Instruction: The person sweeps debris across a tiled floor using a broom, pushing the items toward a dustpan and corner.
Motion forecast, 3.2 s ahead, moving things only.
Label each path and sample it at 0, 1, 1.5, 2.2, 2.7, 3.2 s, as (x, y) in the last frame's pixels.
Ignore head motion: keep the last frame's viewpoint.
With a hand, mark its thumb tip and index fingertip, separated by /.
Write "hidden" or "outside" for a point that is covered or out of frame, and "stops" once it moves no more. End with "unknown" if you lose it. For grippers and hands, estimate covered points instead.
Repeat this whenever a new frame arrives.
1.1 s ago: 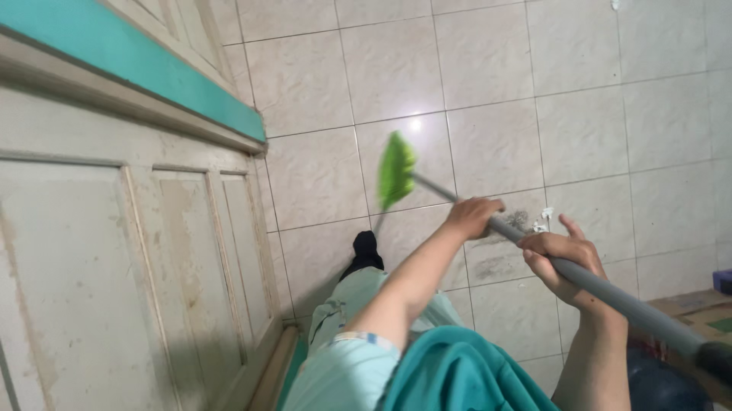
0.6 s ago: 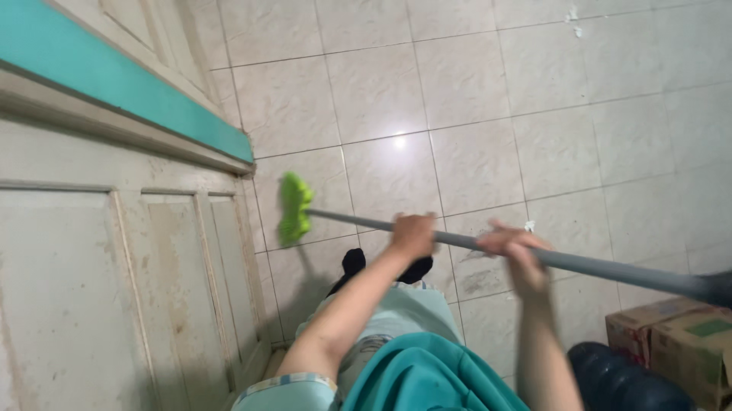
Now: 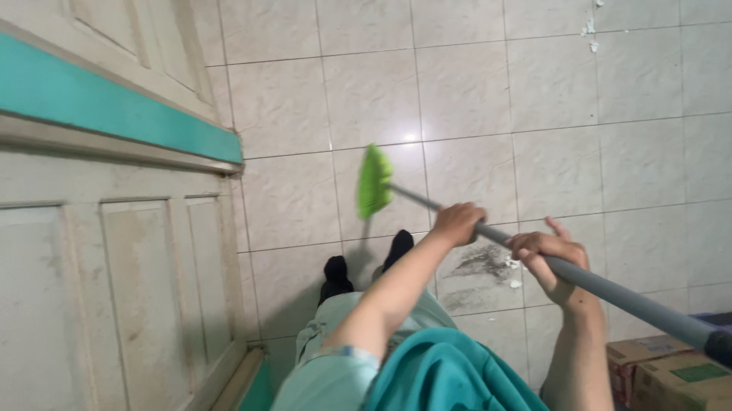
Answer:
green broom with gray handle: (499, 236) (449, 161) (487, 124) (519, 71) (531, 4) (455, 11)
left hand: (473, 229)/(480, 224) (421, 175)/(428, 168) (472, 145)/(470, 141) (486, 94)/(489, 89) (485, 45)/(485, 38) (421, 57)/(425, 49)
right hand: (523, 251)/(520, 261) (462, 147)/(463, 157) (559, 93)/(545, 114) (543, 35)/(543, 42) outside outside

